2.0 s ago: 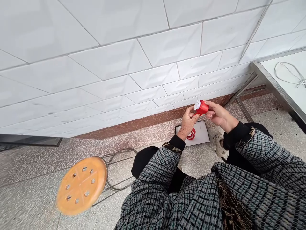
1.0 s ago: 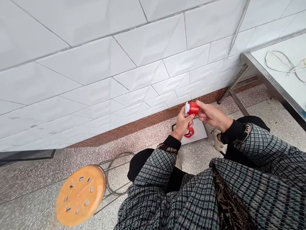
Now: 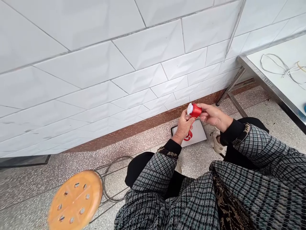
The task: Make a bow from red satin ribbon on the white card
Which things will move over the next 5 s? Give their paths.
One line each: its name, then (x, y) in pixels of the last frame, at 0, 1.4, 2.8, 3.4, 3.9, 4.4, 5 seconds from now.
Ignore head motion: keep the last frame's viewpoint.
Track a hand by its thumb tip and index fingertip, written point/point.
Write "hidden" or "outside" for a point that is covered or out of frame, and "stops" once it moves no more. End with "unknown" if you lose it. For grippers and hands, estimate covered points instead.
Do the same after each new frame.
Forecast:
white spool wound with red ribbon: (194, 111) (189, 108) (200, 104) (196, 109) (197, 111) (194, 110) (198, 108)
red satin ribbon: (190, 133) (190, 116) (196, 111) (191, 132) stops
left hand: (197, 116)/(192, 111) (192, 116)/(190, 122) (200, 112)/(196, 114) (199, 117)/(194, 106) (202, 118)/(195, 103) (200, 115)/(194, 109) (200, 116)/(196, 109)
right hand: (195, 106)/(197, 106) (189, 102)/(192, 104) (199, 100)/(203, 105) (197, 105)/(199, 105) (198, 106)/(200, 107) (195, 106)/(198, 110) (200, 104)/(202, 105)

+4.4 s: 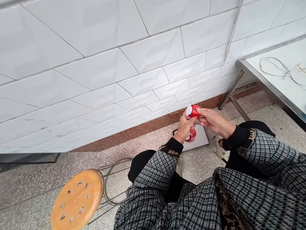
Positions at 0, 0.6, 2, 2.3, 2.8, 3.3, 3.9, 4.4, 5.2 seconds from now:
white spool wound with red ribbon: (193, 111) (198, 110) (200, 107) (199, 112) (197, 111) (200, 109) (201, 110) (199, 113) (202, 107)
red satin ribbon: (193, 132) (192, 134) (198, 115) (193, 133) (194, 132) (198, 116) (198, 125) (195, 135) (200, 116)
left hand: (199, 116)/(194, 111) (199, 117)/(196, 111) (200, 117)/(197, 121) (202, 120)/(197, 106) (201, 118)/(197, 107) (199, 116)/(197, 121) (200, 116)/(200, 123) (201, 119)/(197, 108) (201, 117)/(198, 122)
right hand: (194, 108)/(197, 112) (199, 106)/(201, 106) (202, 103)/(203, 104) (201, 109)/(202, 108) (198, 108)/(202, 112) (201, 106)/(202, 108) (202, 106)/(204, 107) (200, 110)/(202, 110) (202, 104)/(205, 107)

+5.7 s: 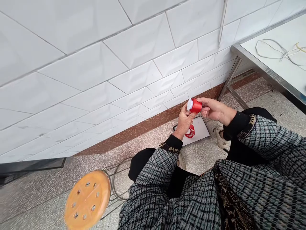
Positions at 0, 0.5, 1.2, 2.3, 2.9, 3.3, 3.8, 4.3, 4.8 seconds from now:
white spool wound with red ribbon: (195, 105) (193, 122) (209, 156) (200, 141) (202, 137) stops
red satin ribbon: (192, 128) (195, 144) (211, 158) (205, 162) (204, 157) (203, 154) stops
left hand: (197, 112)/(193, 106) (199, 130)/(193, 117) (219, 169)/(202, 142) (205, 146)/(199, 140) unknown
right hand: (195, 101)/(196, 101) (194, 117)/(196, 122) (208, 149)/(214, 156) (197, 138)/(201, 138) (200, 135)/(204, 139) (202, 133)/(204, 135) (200, 135)/(204, 138) (203, 133)/(204, 135) (204, 132)/(204, 134)

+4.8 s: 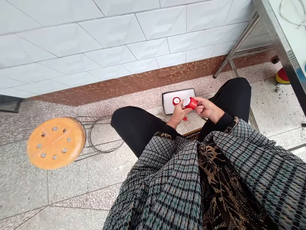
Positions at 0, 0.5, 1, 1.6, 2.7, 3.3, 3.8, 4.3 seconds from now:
red satin ribbon: (185, 119) (185, 120) (185, 121) (186, 122) (186, 121) (190, 109) (187, 120) (185, 120)
left hand: (194, 109)/(190, 101) (195, 109)/(190, 102) (194, 107)/(190, 105) (195, 108)/(191, 103) (195, 109)/(190, 106) (193, 105)/(190, 108) (194, 107)/(190, 106) (194, 109)/(188, 99)

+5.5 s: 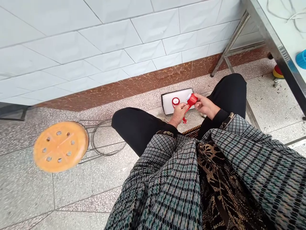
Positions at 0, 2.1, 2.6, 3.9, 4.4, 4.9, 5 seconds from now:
left hand: (190, 105)/(187, 108) (192, 107)/(188, 98) (191, 105)/(188, 100) (193, 105)/(189, 100) (193, 105)/(187, 98) (191, 106)/(188, 102) (190, 105)/(188, 102)
right hand: (193, 95)/(194, 95) (191, 99)/(192, 100) (189, 99)/(190, 101) (193, 96)/(194, 98) (193, 97)/(193, 98) (187, 99)/(189, 101) (187, 99)/(190, 102)

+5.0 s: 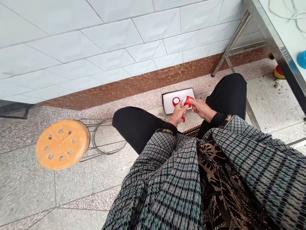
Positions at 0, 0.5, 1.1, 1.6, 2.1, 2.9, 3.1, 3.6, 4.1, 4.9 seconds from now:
red satin ribbon: (184, 119) (184, 118) (183, 119) (188, 106) (184, 117) (185, 121) (183, 120) (184, 119) (185, 115) (185, 115)
right hand: (187, 98)/(190, 101) (193, 96)/(193, 97) (190, 99)/(191, 101) (193, 96)/(194, 97) (191, 99)/(192, 101) (194, 97)/(195, 98) (193, 99)/(194, 100) (191, 98)/(192, 100) (195, 96)/(197, 97) (192, 98)/(192, 99)

